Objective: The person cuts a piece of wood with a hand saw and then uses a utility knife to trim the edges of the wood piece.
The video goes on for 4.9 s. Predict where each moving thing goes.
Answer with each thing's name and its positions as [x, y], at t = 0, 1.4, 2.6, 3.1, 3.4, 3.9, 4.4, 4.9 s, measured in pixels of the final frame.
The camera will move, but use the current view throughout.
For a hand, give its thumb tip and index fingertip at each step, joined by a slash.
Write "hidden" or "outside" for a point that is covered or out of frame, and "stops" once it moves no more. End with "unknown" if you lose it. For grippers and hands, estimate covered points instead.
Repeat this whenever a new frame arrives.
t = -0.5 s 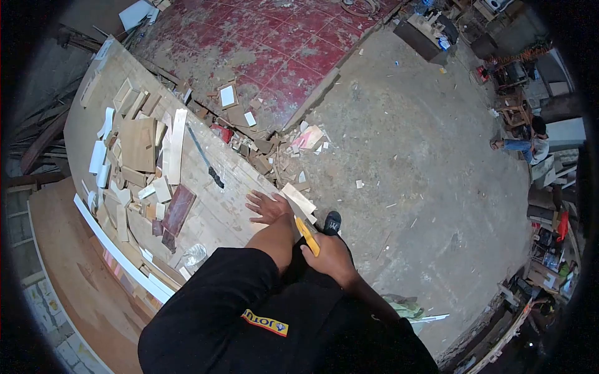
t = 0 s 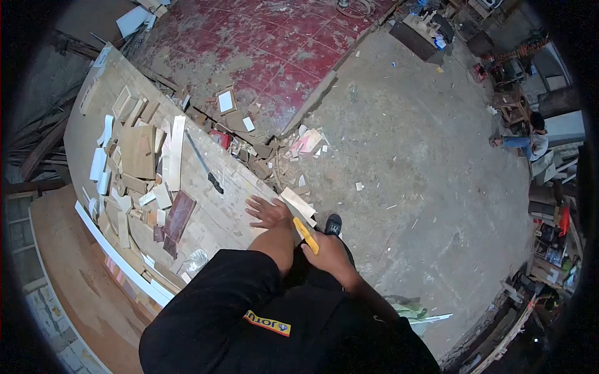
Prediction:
hand saw with yellow handle: [304, 234] [313, 239] [308, 234] [317, 237] [310, 237] [311, 234] [305, 231] [306, 232]
right hand: [303, 247]/[311, 242] [313, 249]/[321, 246] [308, 244]/[316, 241] [319, 249]/[328, 248] [311, 249]/[319, 246] [311, 244]/[320, 242] [303, 241]/[312, 239] [305, 246]/[316, 242]

